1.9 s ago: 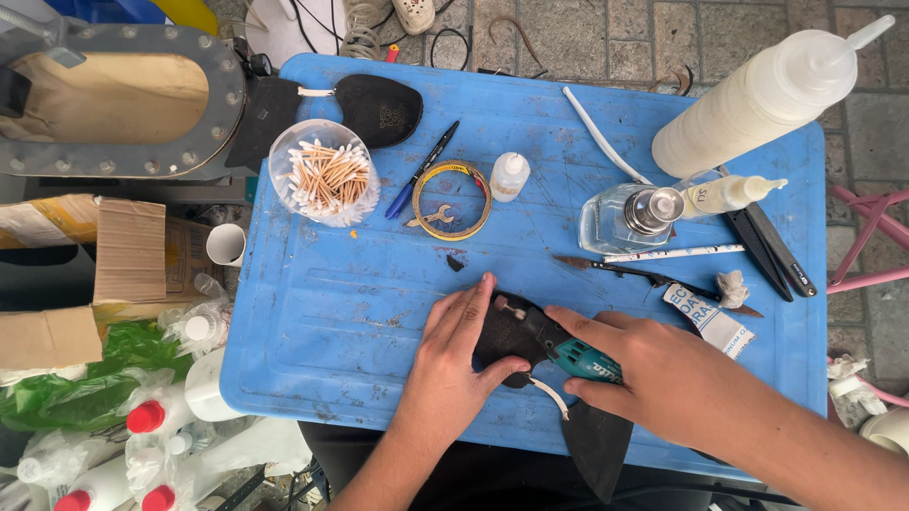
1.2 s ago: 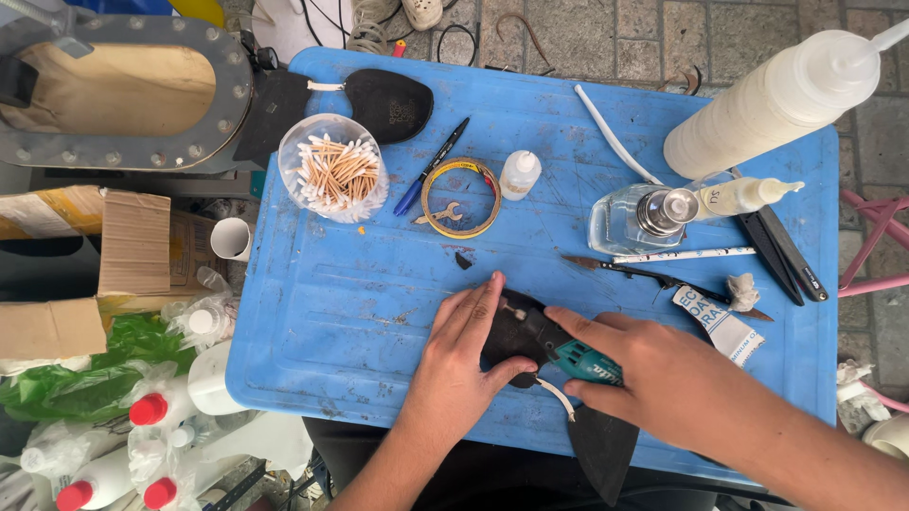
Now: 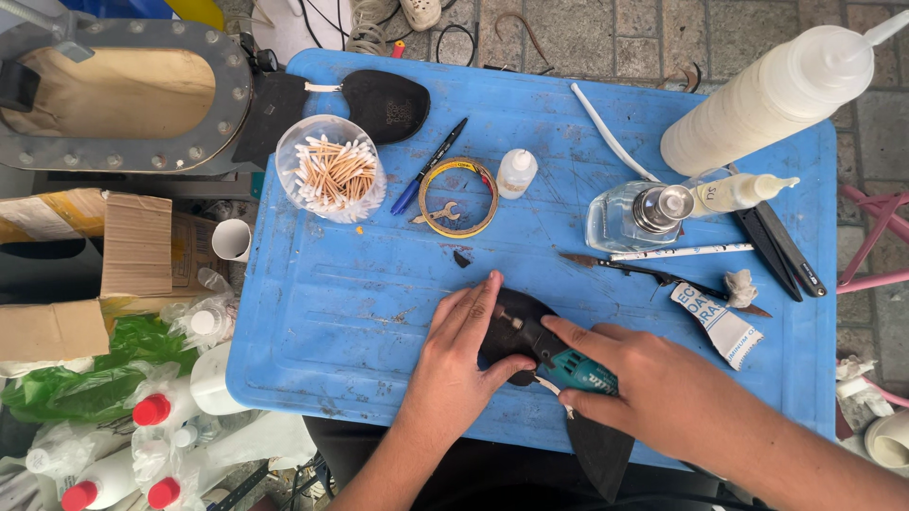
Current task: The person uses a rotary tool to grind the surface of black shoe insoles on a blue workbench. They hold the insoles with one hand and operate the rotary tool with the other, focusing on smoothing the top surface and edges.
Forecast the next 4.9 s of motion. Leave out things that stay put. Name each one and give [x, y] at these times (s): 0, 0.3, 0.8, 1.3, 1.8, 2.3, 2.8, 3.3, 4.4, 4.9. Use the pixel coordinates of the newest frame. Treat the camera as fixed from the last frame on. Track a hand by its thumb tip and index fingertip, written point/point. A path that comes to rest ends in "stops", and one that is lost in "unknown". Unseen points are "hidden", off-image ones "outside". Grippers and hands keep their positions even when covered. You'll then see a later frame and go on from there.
teal rotary tool: [579, 370] [589, 361] [616, 379] [639, 413] [626, 397] [613, 377] [611, 382] [627, 399] [632, 400] [625, 394]
right hand: [568, 409]/[542, 320] [576, 399]/[552, 308] [592, 414]/[579, 322] [618, 452]/[593, 356] [612, 436]/[587, 343] [598, 416]/[580, 327] [597, 416]/[570, 327] [610, 436]/[590, 345] [612, 438]/[593, 351] [606, 429]/[584, 337]

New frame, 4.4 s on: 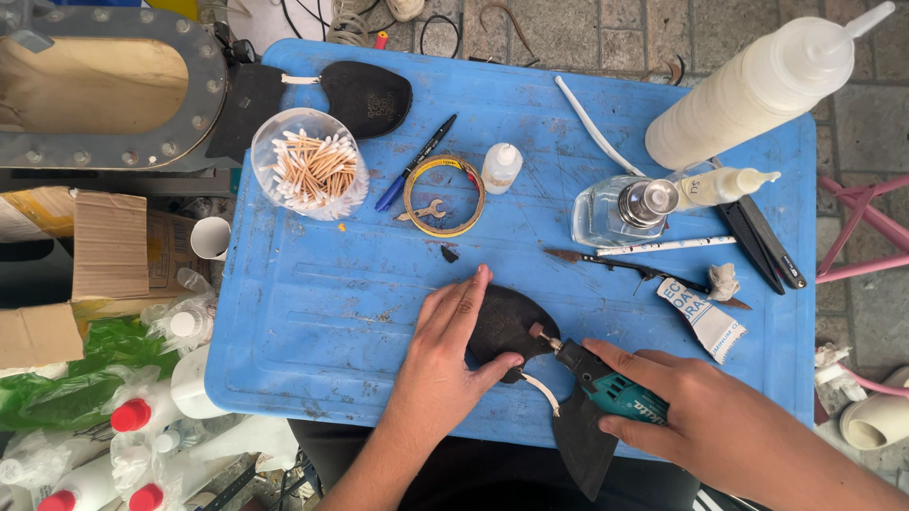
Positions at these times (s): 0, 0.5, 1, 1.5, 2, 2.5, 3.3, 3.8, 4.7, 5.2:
teal rotary tool: [619, 393] [613, 387] [600, 387] [605, 383] [599, 388] [608, 376] [593, 369] [593, 389] [595, 366] [628, 418]
left hand: [520, 363]/[482, 264] [524, 363]/[483, 263] [520, 363]/[480, 262] [522, 362]/[480, 262] [520, 363]/[481, 263] [522, 362]/[483, 261] [524, 363]/[485, 262] [522, 364]/[483, 264] [524, 363]/[483, 264] [519, 374]/[502, 295]
right hand: [601, 431]/[581, 345] [594, 423]/[572, 332] [584, 423]/[561, 332] [585, 420]/[570, 332] [574, 421]/[556, 331] [587, 411]/[569, 329] [575, 402]/[554, 318] [576, 425]/[554, 333] [569, 396]/[553, 307] [610, 457]/[592, 369]

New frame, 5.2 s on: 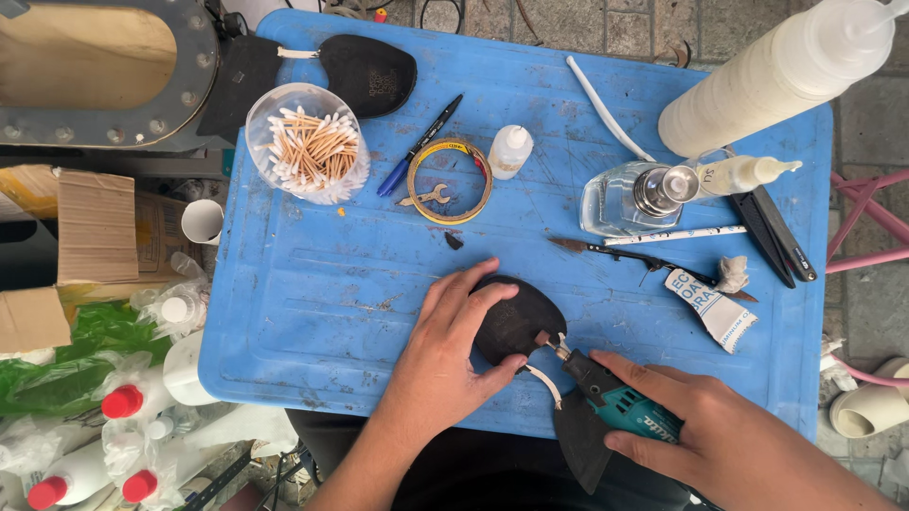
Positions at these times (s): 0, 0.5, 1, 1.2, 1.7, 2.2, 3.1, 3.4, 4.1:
teal rotary tool: [629, 410] [620, 394] [601, 401] [603, 397] [601, 398] [588, 410] [615, 397] [606, 400] [606, 403]
left hand: [521, 365]/[505, 285] [520, 362]/[503, 286] [523, 358]/[501, 285] [523, 360]/[502, 284] [521, 389]/[503, 282] [516, 396]/[500, 282] [506, 385]/[507, 280] stops
right hand: [611, 448]/[594, 360] [591, 431]/[572, 338] [583, 436]/[564, 347] [587, 436]/[573, 345] [580, 435]/[566, 344] [579, 448]/[559, 355] [589, 435]/[573, 341] [588, 437]/[566, 339] [579, 439]/[562, 345]

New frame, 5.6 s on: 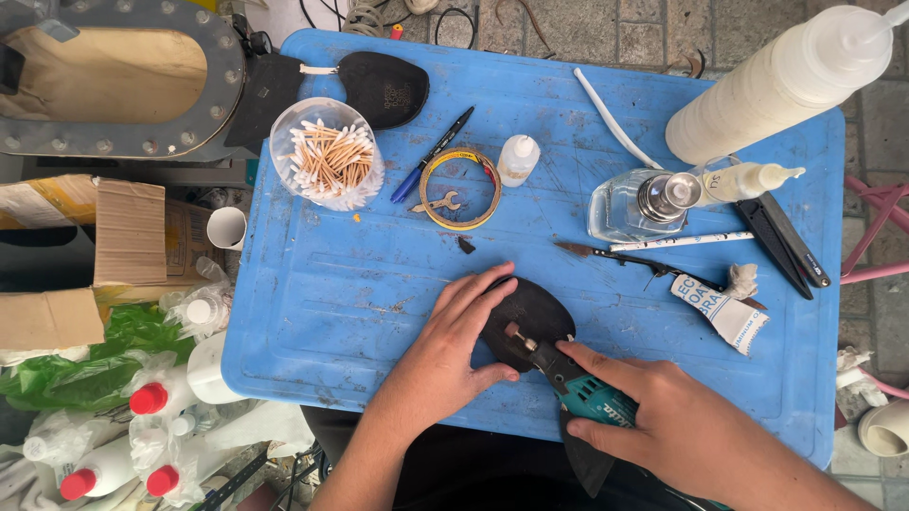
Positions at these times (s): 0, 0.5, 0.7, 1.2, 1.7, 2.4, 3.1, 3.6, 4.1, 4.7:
teal rotary tool: [592, 400] [596, 408] [600, 397] [598, 397] [595, 392] [592, 398] [606, 423] [644, 392] [633, 381] [638, 387]
left hand: [517, 386]/[513, 283] [518, 384]/[513, 279] [519, 387]/[513, 282] [518, 386]/[513, 282] [519, 387]/[512, 282] [517, 386]/[512, 282] [515, 385]/[511, 281] [520, 316]/[507, 267] [500, 295]/[495, 280] [503, 271]/[503, 252]
right hand: [572, 435]/[558, 344] [573, 442]/[560, 349] [581, 433]/[569, 340] [578, 432]/[569, 342] [585, 431]/[574, 339] [573, 431]/[568, 339] [591, 457]/[578, 367] [658, 415]/[593, 347] [640, 397]/[586, 333] [620, 415]/[608, 344]

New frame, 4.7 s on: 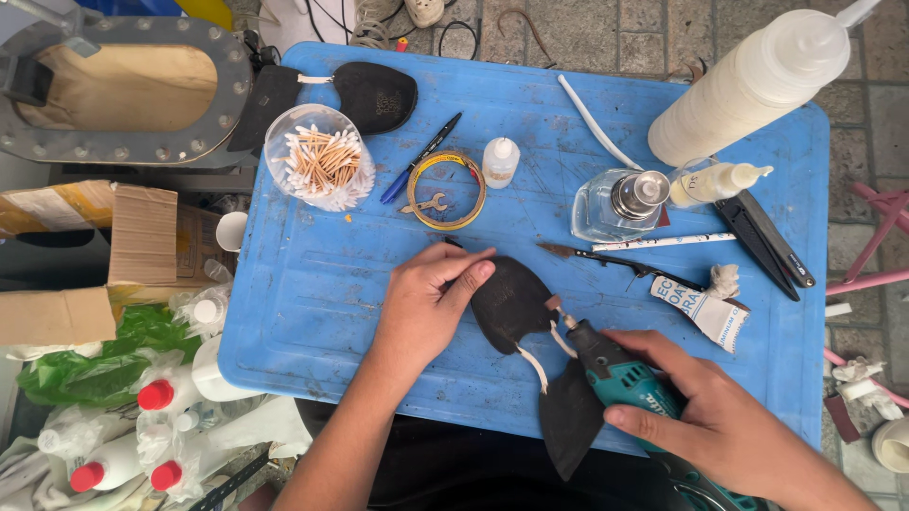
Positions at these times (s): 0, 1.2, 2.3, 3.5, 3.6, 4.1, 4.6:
teal rotary tool: [628, 389] [621, 363] [606, 350] [633, 374] [637, 379] [624, 396] [623, 384]
black insole with white connecting straps: [511, 307] [524, 317] [519, 313] [524, 312] [526, 310] [528, 315] [530, 317]
left hand: [493, 271]/[494, 254] [536, 350]/[498, 268] [535, 346]/[496, 266] [553, 357]/[503, 259] [530, 357]/[510, 252] [552, 356]/[506, 264] [562, 358]/[505, 264]
right hand: [608, 416]/[600, 346] [586, 388]/[587, 324] [559, 370]/[550, 300] [607, 404]/[612, 338] [609, 415]/[610, 343] [602, 425]/[616, 348] [571, 392]/[599, 319]

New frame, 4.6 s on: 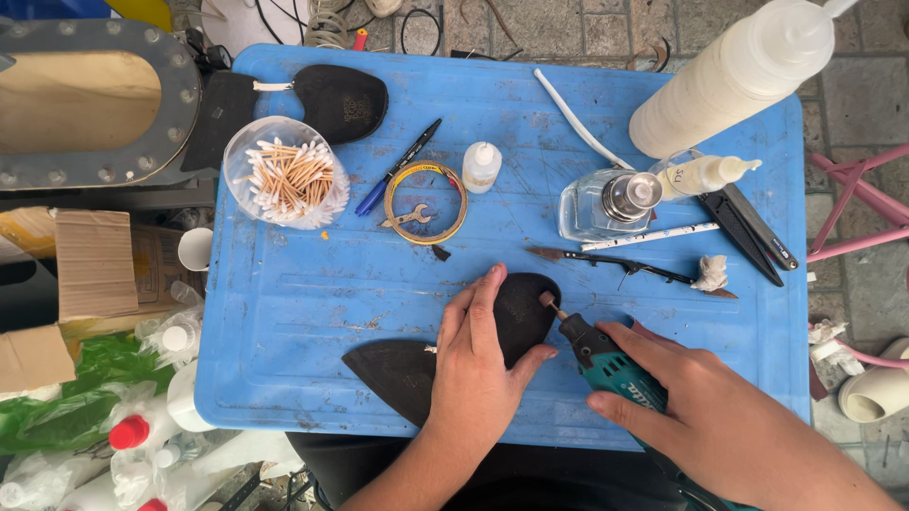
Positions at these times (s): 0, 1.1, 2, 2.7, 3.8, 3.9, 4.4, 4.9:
teal rotary tool: [621, 379] [615, 374] [616, 372] [645, 389] [652, 408] [654, 407] [638, 387] [617, 380]
black insole with white connecting straps: [523, 318] [525, 318] [526, 318] [520, 325] [533, 338] [531, 337] [513, 313] [509, 299]
left hand: [556, 356]/[494, 268] [556, 356]/[500, 267] [558, 361]/[503, 269] [529, 385]/[475, 289] [494, 391]/[547, 296] [500, 383]/[538, 295] [512, 358]/[493, 267] [511, 340]/[488, 257]
right hand: [571, 394]/[591, 315] [584, 399]/[600, 329] [575, 391]/[596, 317] [623, 426]/[616, 338] [632, 432]/[613, 357] [632, 434]/[613, 357] [611, 421]/[596, 340] [594, 404]/[578, 334]

